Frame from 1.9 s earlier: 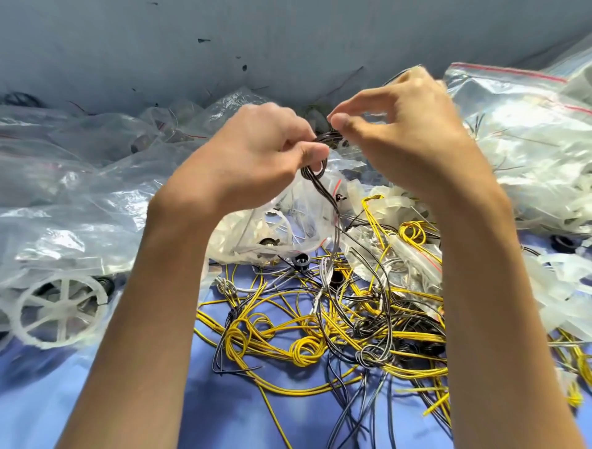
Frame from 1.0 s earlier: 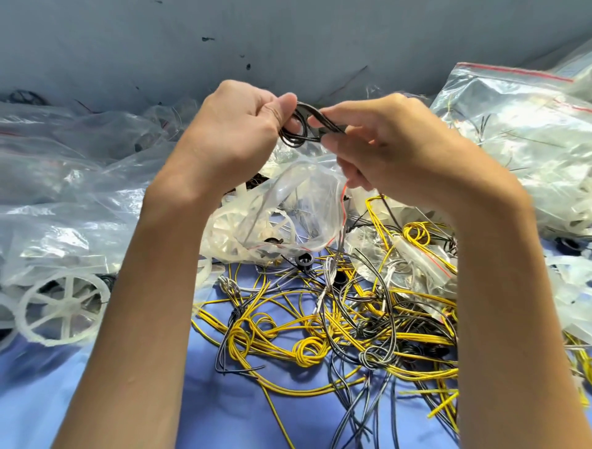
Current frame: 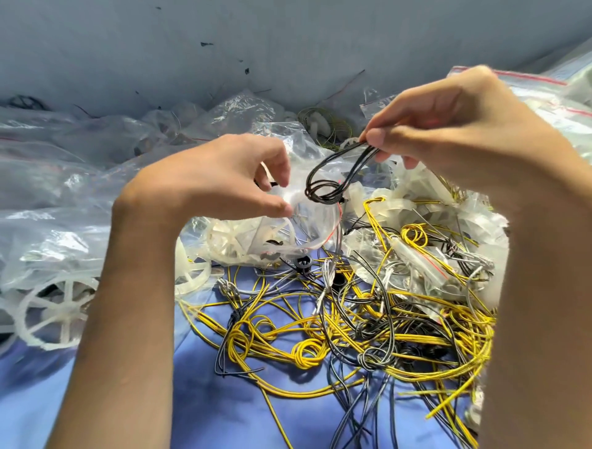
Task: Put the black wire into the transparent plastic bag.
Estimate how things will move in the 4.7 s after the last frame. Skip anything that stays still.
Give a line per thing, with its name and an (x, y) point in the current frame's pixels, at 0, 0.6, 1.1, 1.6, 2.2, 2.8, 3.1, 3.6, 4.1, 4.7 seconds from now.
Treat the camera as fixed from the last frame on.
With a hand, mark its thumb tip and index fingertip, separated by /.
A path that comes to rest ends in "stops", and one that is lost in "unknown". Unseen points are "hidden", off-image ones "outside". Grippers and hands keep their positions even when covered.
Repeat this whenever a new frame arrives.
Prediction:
black wire bundle: (335, 176) (279, 192) hidden hidden hidden hidden hidden hidden (282, 201) hidden
large clear zip bag with white plastic wheels: (276, 227) (269, 216) (263, 214) (277, 237) (268, 209) (263, 198) (244, 189) (262, 200) (270, 206) (272, 182)
left hand: (300, 207)/(290, 187) (279, 149)/(293, 155) (279, 152)/(294, 160) (281, 224)/(313, 222) (250, 149)/(303, 152) (208, 133)/(255, 122) (178, 126)/(222, 111) (232, 128)/(263, 129) (283, 149)/(292, 143) (290, 267)/(269, 260)
right hand: (364, 132)/(361, 140) (305, 168)/(278, 175) (296, 217)/(269, 200) (327, 212)/(331, 234) (320, 185)/(298, 195) (313, 224)/(304, 222) (304, 220)/(291, 207) (320, 225)/(312, 205) (304, 227)/(308, 236) (289, 226)/(281, 185)

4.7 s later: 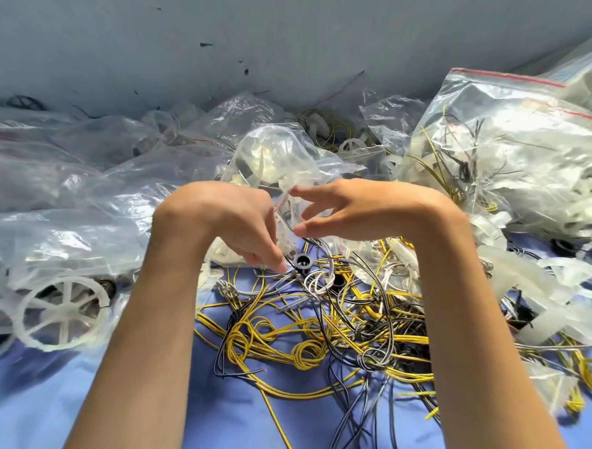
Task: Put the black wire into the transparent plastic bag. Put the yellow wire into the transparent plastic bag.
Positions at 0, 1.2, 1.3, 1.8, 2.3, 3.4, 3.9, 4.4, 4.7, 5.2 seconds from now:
yellow wire bundle: (241, 343) (241, 331) (244, 328) (258, 306) (280, 266) (303, 213) (306, 182) (340, 155) (340, 151) (311, 155)
left hand: (290, 268)/(269, 261) (278, 277)/(274, 262) (284, 272)/(276, 257) (297, 247)/(283, 228) (306, 244)/(281, 213) (319, 193)/(301, 173) (309, 152)/(285, 142) (326, 107)/(304, 113) (331, 117)/(308, 121) (326, 116)/(314, 159)
right hand: (289, 227)/(281, 186) (291, 226)/(284, 203) (291, 235)/(282, 220) (296, 244)/(290, 240) (319, 196)/(306, 205) (317, 194)/(304, 190) (299, 202)/(311, 187) (311, 174)/(305, 144) (310, 175)/(303, 161) (293, 140)/(317, 187)

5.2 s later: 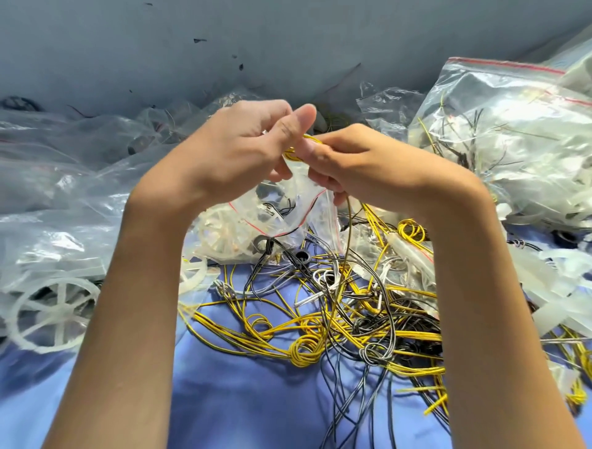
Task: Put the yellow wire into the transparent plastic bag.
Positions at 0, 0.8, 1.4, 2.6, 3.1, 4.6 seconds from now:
yellow wire bundle: (301, 148) (328, 140) (312, 142) (322, 132) (297, 152) (303, 178)
left hand: (317, 108)/(307, 153) (324, 117)/(289, 154) (318, 104)/(268, 146) (318, 121)/(285, 118) (324, 159)/(326, 166) (270, 162)/(280, 146)
right hand: (284, 134)/(311, 182) (297, 150)/(287, 154) (310, 130)/(328, 159) (342, 148)/(326, 153) (320, 155)/(298, 146) (336, 156)/(323, 164)

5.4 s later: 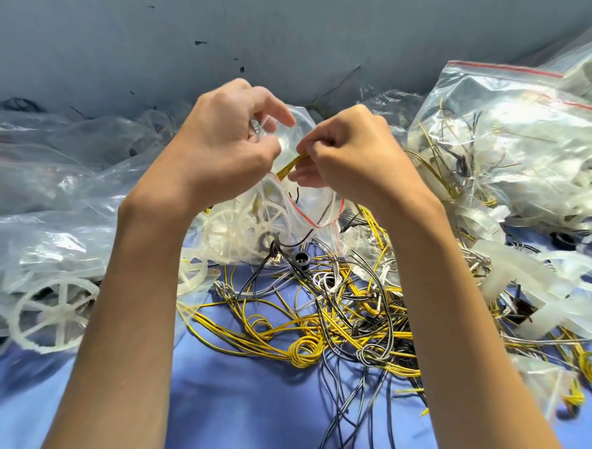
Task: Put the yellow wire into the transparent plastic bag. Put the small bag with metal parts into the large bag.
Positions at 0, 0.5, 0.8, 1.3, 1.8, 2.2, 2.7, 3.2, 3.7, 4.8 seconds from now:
yellow wire bundle: (290, 167) (262, 204) (261, 201) (259, 204) (260, 207) (261, 204) (257, 212) (257, 213) (257, 216) (257, 220)
left hand: (267, 134)/(299, 120) (265, 126)/(295, 115) (263, 129)/(293, 116) (275, 129)/(308, 119) (275, 128)/(304, 122) (286, 130)/(317, 122) (284, 132)/(315, 126) (282, 134)/(315, 127) (292, 139)/(324, 134) (259, 166)/(233, 153)
right hand: (322, 157)/(306, 170) (309, 214)/(280, 213) (307, 195)/(272, 173) (319, 201)/(322, 214) (306, 209)/(288, 189) (319, 191)/(329, 200) (323, 221)/(302, 192) (306, 218)/(300, 219) (303, 207)/(285, 217) (315, 217)/(329, 223)

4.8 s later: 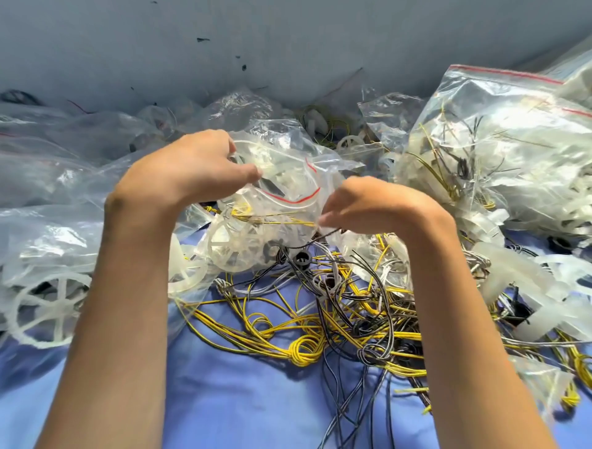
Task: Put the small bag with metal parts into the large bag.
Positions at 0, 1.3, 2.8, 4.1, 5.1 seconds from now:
large clear zip bag with white plastic wheels: (268, 204) (284, 217) stops
small clear bag with metal parts: (331, 231) (357, 141) (325, 104) (324, 126) (340, 107)
left hand: (262, 164)/(236, 151) (357, 170)/(346, 192) (306, 109)/(277, 69) (330, 95)/(323, 86) (356, 142)/(335, 87)
right hand: (317, 216)/(330, 223) (378, 100)/(383, 91) (338, 115)/(353, 38) (325, 91)/(345, 94) (346, 54)/(364, 64)

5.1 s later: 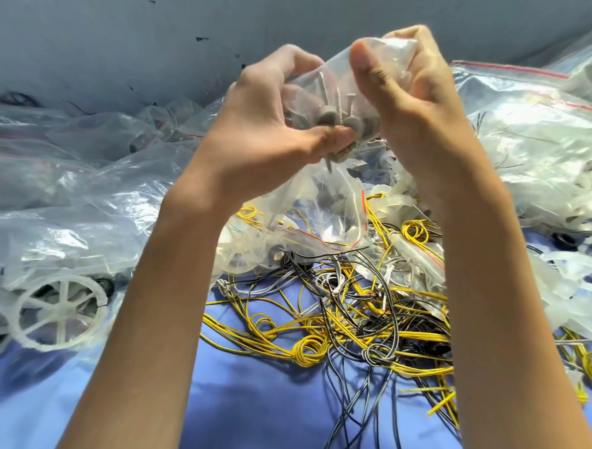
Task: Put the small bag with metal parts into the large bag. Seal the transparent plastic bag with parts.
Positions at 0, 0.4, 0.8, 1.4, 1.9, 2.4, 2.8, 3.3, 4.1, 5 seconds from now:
yellow wire bundle: (254, 217) (254, 217) (254, 217) (264, 215) (269, 215) (276, 224) (305, 232) (274, 197) (310, 181) (301, 177)
large clear zip bag with white plastic wheels: (291, 215) (291, 215) (281, 217) (287, 217) (287, 208) (299, 215) (301, 207) (292, 192) (317, 172) (312, 168)
small clear bag with metal parts: (342, 104) (336, 109) (328, 134) (330, 148) (312, 195) (314, 206) (321, 196) (290, 215) (327, 215) (318, 211)
left hand: (359, 139)/(337, 84) (347, 126)/(311, 95) (317, 163)/(304, 157) (294, 135)/(301, 140) (306, 119)/(309, 123) (345, 177)/(348, 169) (312, 247)/(302, 220) (285, 140)/(280, 151) (255, 71)/(246, 112) (224, 76)/(200, 53)
right hand: (349, 49)/(367, 59) (319, 113)/(337, 100) (319, 137)/(346, 118) (314, 143)/(334, 136) (304, 195)/(277, 170) (305, 223)/(293, 204) (350, 183)/(311, 173) (346, 185)/(335, 183) (370, 97)/(382, 84) (396, 94)/(399, 105)

